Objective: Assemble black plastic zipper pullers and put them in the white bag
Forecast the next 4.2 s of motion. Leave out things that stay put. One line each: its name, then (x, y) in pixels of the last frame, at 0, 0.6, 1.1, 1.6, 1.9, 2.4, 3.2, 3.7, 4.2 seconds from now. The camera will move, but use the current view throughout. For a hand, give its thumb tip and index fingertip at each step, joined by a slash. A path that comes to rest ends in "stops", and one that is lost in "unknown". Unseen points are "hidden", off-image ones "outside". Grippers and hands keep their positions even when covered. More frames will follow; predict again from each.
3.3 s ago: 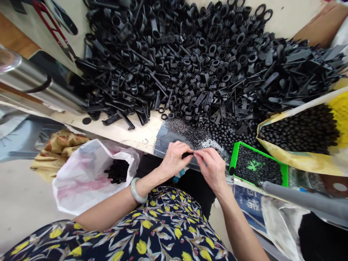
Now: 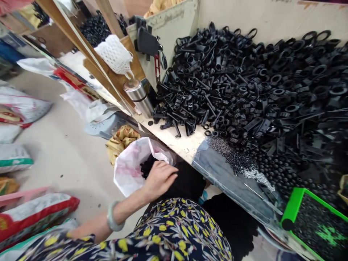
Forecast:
black ring-headed zipper puller: hidden hidden (201, 160) (201, 148) (198, 148) (200, 140) (215, 152) (215, 155) (214, 157)
left hand: (177, 175)/(180, 172) (179, 130)/(175, 133) (203, 165)/(203, 160) (204, 151)/(204, 148) (203, 151)/(201, 147) (199, 145)/(197, 140) (217, 154)/(213, 156) (217, 158)/(212, 158) (215, 159)/(213, 159)

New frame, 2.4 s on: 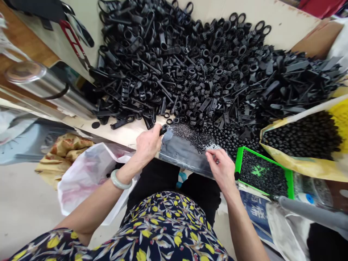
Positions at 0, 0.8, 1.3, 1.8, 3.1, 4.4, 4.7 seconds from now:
black ring-headed zipper puller: (163, 130) (179, 138) (179, 142) (179, 143) (177, 153) stops
left hand: (162, 136)/(160, 131) (181, 140)/(178, 143) (182, 144)/(178, 145) (180, 145)/(179, 145) (190, 152)/(188, 156) (189, 154)/(184, 162) (190, 153)/(186, 163)
right hand: (207, 154)/(204, 153) (199, 153)/(198, 155) (199, 155)/(198, 156) (198, 154)/(197, 156) (190, 153)/(189, 155) (189, 160)/(190, 155) (189, 159)/(190, 155)

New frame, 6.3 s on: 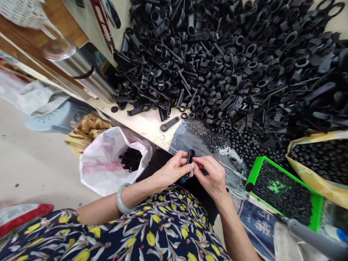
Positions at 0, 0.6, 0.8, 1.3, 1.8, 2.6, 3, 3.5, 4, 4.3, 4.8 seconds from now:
left hand: (198, 165)/(193, 161) (196, 165)/(190, 162) (195, 163)/(190, 161) (193, 161)/(190, 160) (194, 162)/(190, 160) (193, 163)/(189, 160) (191, 162)/(189, 159) (191, 163)/(190, 160) (190, 163)/(189, 160) (191, 163)/(190, 159) (192, 162)/(192, 158)
right hand: (196, 165)/(191, 160) (195, 164)/(192, 162) (194, 163)/(192, 162) (194, 162)/(192, 160) (194, 162)/(191, 159) (192, 161)/(190, 161) (192, 161)/(190, 163) (194, 159)/(195, 163) (186, 160)/(193, 164) (186, 159)/(192, 163) (193, 160)/(193, 163)

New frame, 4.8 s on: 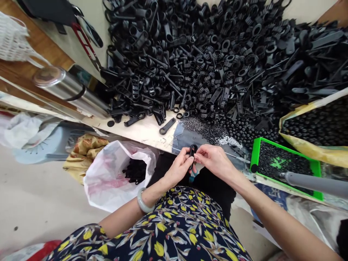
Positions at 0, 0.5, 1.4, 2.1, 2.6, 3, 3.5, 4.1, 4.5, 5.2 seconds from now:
right hand: (197, 155)/(197, 158) (197, 157)/(196, 158) (197, 156)/(198, 160) (197, 155)/(197, 158) (197, 155)/(199, 157) (197, 156)/(196, 155) (199, 162)/(196, 166) (198, 155)/(196, 158) (198, 154)/(199, 157) (201, 163)/(197, 167)

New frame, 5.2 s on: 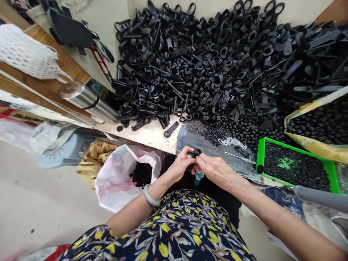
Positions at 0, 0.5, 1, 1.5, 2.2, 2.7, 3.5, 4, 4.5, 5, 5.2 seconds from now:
left hand: (198, 161)/(195, 154) (202, 160)/(199, 156) (205, 156)/(200, 153) (204, 156)/(201, 152) (209, 160)/(206, 153) (208, 159)/(206, 154) stops
right hand: (205, 165)/(201, 169) (203, 164)/(200, 165) (234, 155)/(233, 156) (216, 162)/(212, 163) (210, 159)/(205, 159) (210, 160)/(205, 160) (210, 160)/(206, 159) stops

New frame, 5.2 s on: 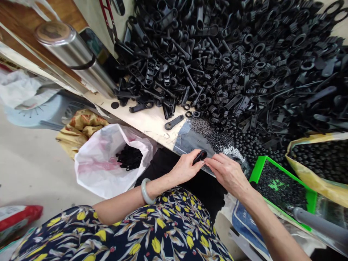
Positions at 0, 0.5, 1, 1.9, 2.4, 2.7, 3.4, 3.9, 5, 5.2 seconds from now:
black ring-headed zipper puller: (200, 157) (200, 157) (200, 157) (200, 156) (199, 154) (195, 155) (196, 150) (189, 138) (204, 150) (201, 153)
left hand: (203, 163)/(205, 158) (203, 162)/(205, 157) (203, 162)/(206, 157) (201, 162)/(205, 157) (203, 162)/(203, 158) (201, 161)/(200, 158) (204, 155)/(202, 147) (197, 144)/(195, 133) (211, 154)/(205, 144) (210, 155)/(203, 151)
right hand: (209, 163)/(205, 163) (213, 164)/(206, 165) (214, 164)/(208, 166) (213, 165)/(208, 165) (210, 163)/(208, 164) (204, 163)/(205, 166) (202, 164)/(201, 168) (200, 169)/(197, 169) (246, 166)/(246, 157) (245, 165)/(241, 159)

